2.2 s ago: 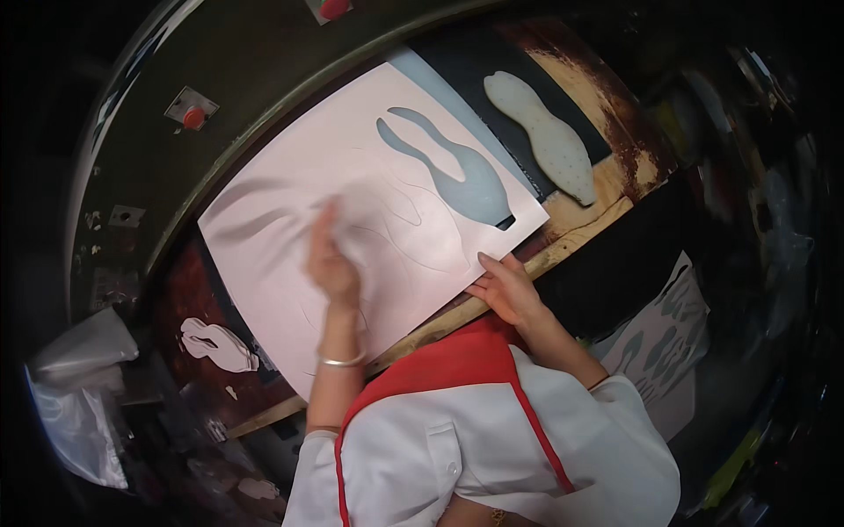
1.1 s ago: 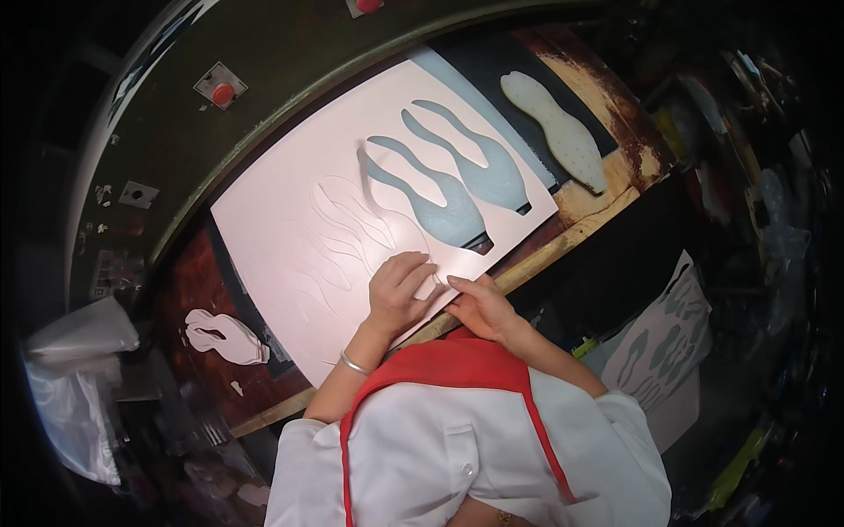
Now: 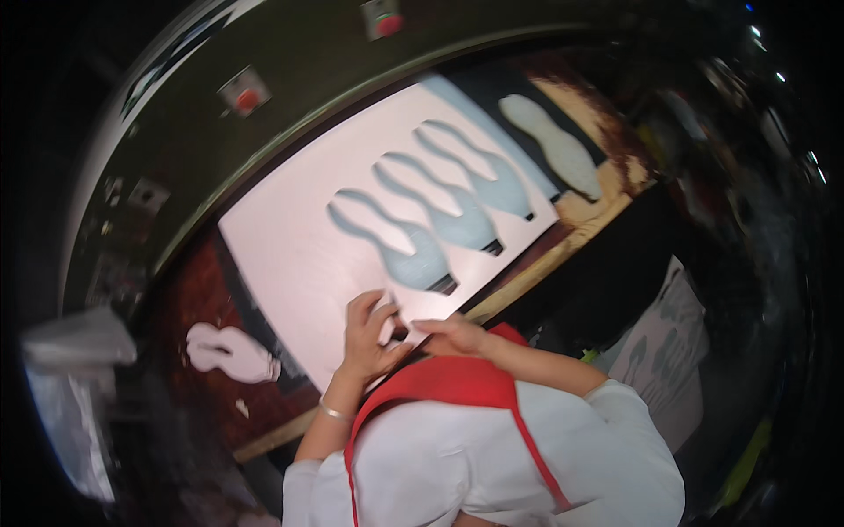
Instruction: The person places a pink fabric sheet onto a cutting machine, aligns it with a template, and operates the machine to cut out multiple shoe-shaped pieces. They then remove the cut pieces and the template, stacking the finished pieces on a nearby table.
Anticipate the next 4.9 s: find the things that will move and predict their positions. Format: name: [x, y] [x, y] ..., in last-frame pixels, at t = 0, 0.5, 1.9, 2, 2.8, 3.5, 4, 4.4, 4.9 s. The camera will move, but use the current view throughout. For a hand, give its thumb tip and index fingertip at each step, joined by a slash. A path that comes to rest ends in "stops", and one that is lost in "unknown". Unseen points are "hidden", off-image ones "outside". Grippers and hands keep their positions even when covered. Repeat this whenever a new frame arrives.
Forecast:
pink fabric sheet: [380, 231] [410, 174] [391, 225] [391, 226] [381, 219] stops
bunch of pink shoe cutouts: [363, 296] hidden [304, 312] [303, 313] [143, 362] [224, 350] [144, 356] [225, 347] hidden
left hand: [408, 340]/[391, 310] [376, 260]/[366, 240] [363, 353]/[354, 337] [363, 359]/[350, 339] [100, 391]/[103, 368] [198, 348]/[194, 324] [151, 354]/[134, 344] [271, 359]/[251, 335] [255, 335]/[252, 318]
right hand: [420, 324]/[400, 308] [376, 295]/[370, 291] [386, 359]/[378, 340] [382, 355]/[372, 336] [371, 355]/[360, 339] [269, 347]/[238, 306] [293, 314]/[279, 273] [285, 348]/[274, 324] [296, 343]/[286, 316]

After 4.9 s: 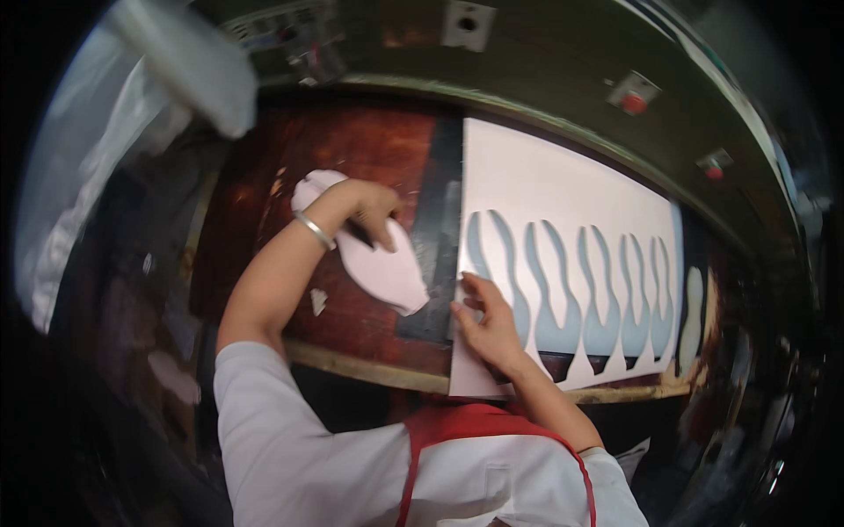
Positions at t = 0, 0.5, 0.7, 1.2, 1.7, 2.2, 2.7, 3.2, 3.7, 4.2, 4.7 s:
stack of pink shoe cutouts: [373, 257] [459, 253] [508, 251] [649, 249] [647, 284] [534, 395] [172, 421] [179, 399] [172, 371] stops
left hand: [388, 249]/[387, 225] [329, 255]/[338, 224] [338, 250]/[356, 206] [575, 251]/[576, 203] [609, 322]/[590, 252] [515, 420]/[446, 367] [197, 460]/[178, 430] [178, 414]/[185, 396] [164, 379]/[178, 371] [188, 384]/[195, 378] [230, 405]/[232, 400]
right hand: [454, 308]/[466, 277] [463, 286]/[474, 270] [458, 295]/[471, 265] [583, 299]/[623, 235] [625, 331]/[613, 272] [519, 344]/[483, 309] [233, 440]/[220, 412] [212, 405]/[213, 398] [199, 382]/[207, 390] [184, 386]/[188, 370] [298, 386]/[308, 375]

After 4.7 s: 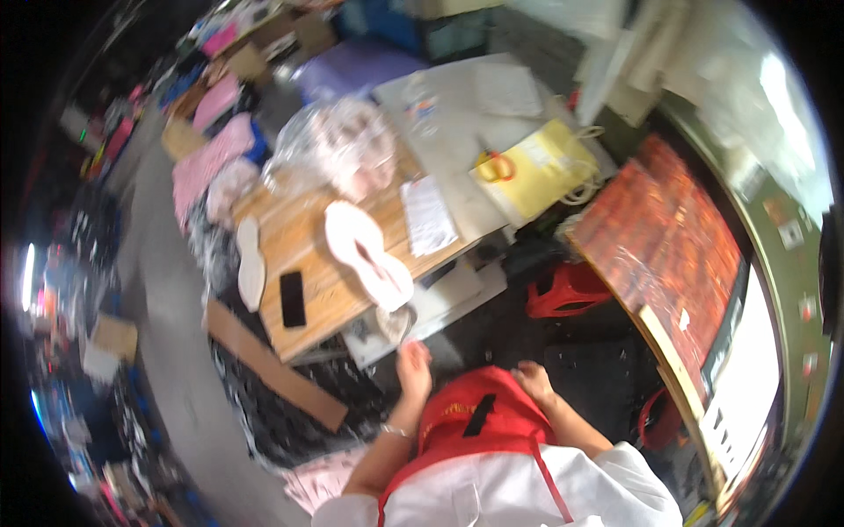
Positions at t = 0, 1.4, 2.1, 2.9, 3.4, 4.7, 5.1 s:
pink fabric sheet: [745, 382] [757, 408] [752, 401] [751, 401] [750, 397] [748, 360] [741, 384]
shoe-shaped cutting template: [750, 456] [750, 456] [750, 456] [748, 444] [752, 438] [752, 324] [745, 333]
sliding wooden cutting board: [679, 290] [679, 290] [679, 290] [679, 290] [679, 290] [679, 290] [706, 366]
left hand: [417, 345]/[421, 342] [708, 323]/[704, 307] [724, 351]/[719, 334] [734, 346]/[728, 331] [733, 321]/[725, 306] [735, 334]/[738, 319] [720, 360]/[715, 359]
right hand: [510, 371]/[518, 365] [721, 460]/[726, 462] [737, 439]/[733, 442] [729, 456]/[738, 455] [728, 457]/[745, 448] [749, 353]/[765, 342] [792, 401]/[795, 411]

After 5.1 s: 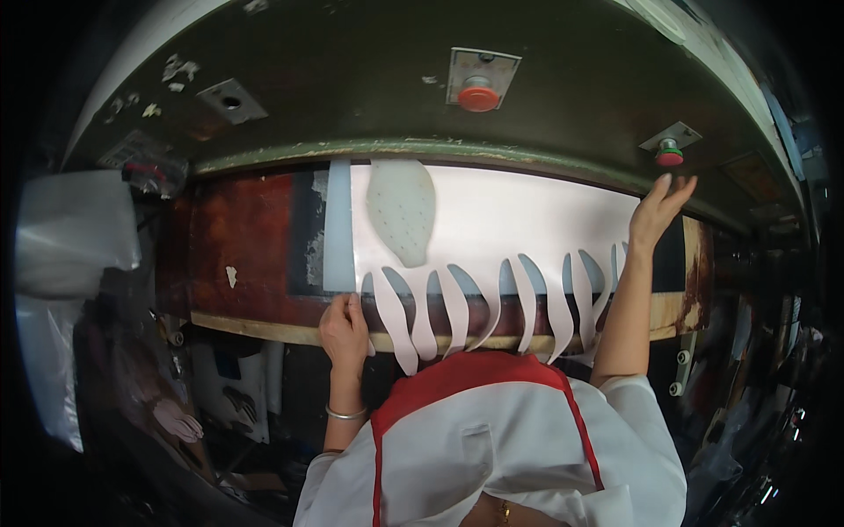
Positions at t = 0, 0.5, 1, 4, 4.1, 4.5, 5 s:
pink fabric sheet: [494, 244] [486, 349] [505, 462] outside [463, 525] outside [481, 523]
shoe-shaped cutting template: [401, 200] [401, 200] [401, 200] outside outside [504, 517] [516, 517]
sliding wooden cutting board: [448, 250] [483, 337] [553, 421] outside outside outside outside
left hand: [353, 294]/[351, 297] [336, 349]/[333, 342] [349, 493]/[346, 481] outside outside outside outside/[369, 522]
right hand: [657, 169]/[688, 172] [621, 328]/[668, 327] [607, 461]/[611, 456] outside outside outside outside/[660, 515]

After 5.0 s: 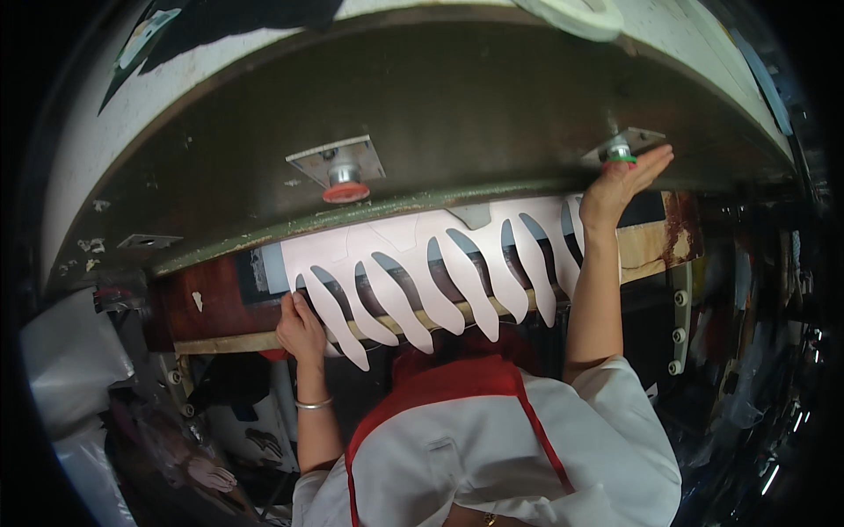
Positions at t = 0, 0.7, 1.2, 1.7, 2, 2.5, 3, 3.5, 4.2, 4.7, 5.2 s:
pink fabric sheet: [435, 263] [439, 282] [428, 299] [434, 286] [439, 308] [403, 302] [402, 264] [413, 262] [421, 253] [401, 273] [388, 258]
shoe-shaped cutting template: [470, 215] [470, 215] [448, 272] [497, 238] [506, 241] [462, 214] [462, 214] [460, 190] [550, 192] [507, 150] [507, 150]
sliding wooden cutting board: [429, 277] [325, 256] [401, 318] [425, 305] [433, 314] [396, 293] [406, 284] [399, 272] [418, 276] [400, 274] [394, 246]
left hand: [298, 295]/[300, 298] [309, 294]/[312, 300] [321, 381]/[319, 381] [316, 389]/[312, 384] [308, 387]/[307, 386] [265, 304]/[270, 308] [255, 297]/[262, 306] [268, 339]/[280, 348] [276, 378]/[292, 369] [248, 323]/[264, 331] [235, 264]/[243, 278]
right hand: [616, 162]/[665, 149] [623, 212]/[646, 201] [456, 327]/[474, 275] [511, 307]/[541, 248] [509, 288]/[546, 227] [491, 163]/[570, 130] [557, 232]/[558, 242] [469, 252]/[492, 195] [545, 254]/[587, 211] [520, 134]/[588, 97] [493, 144]/[549, 111]

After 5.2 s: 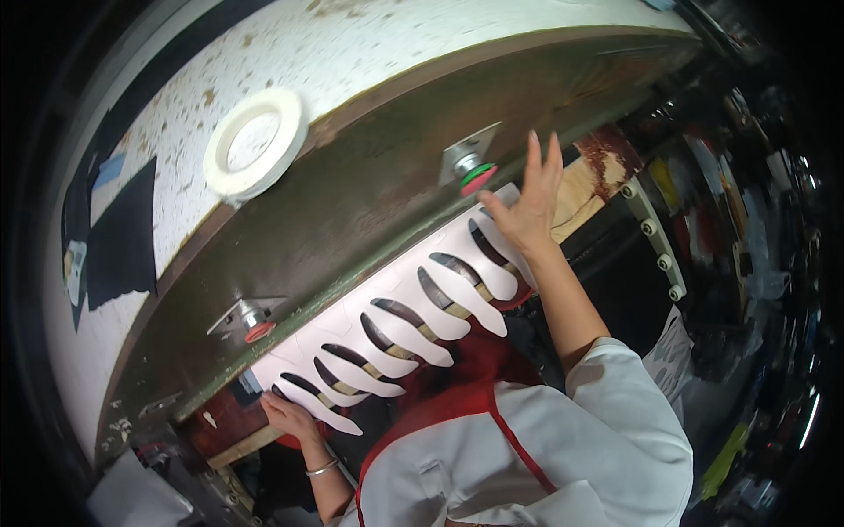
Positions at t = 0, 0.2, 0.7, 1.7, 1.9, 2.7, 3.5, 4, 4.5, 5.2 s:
pink fabric sheet: [396, 310] [385, 296] [395, 282] [421, 288] [427, 289] [452, 237] [406, 304] [385, 311] [392, 317] [367, 323]
shoe-shaped cutting template: [538, 241] [538, 241] [538, 241] [588, 213] [590, 211] [578, 213] stops
bunch of pink shoe cutouts: hidden hidden hidden hidden hidden hidden [449, 296] [395, 365] [276, 386] [360, 377]
sliding wooden cutting board: [409, 310] [431, 265] [455, 235] [373, 263] stops
left hand: [266, 395]/[278, 399] [252, 379]/[252, 372] [296, 403]/[289, 395] [527, 309]/[524, 262] [480, 270]/[475, 257] [512, 284]/[504, 248] [496, 346]/[473, 301] [438, 379]/[415, 358] [295, 395]/[292, 371] [384, 404]/[384, 381]
right hand: [485, 191]/[539, 143] [495, 204]/[502, 203] [542, 246]/[547, 249] [585, 262]/[605, 230] [580, 260]/[595, 235] [527, 275]/[520, 233] [510, 300]/[512, 314] [472, 351]/[478, 359] [468, 355]/[470, 352] [418, 358]/[430, 381]

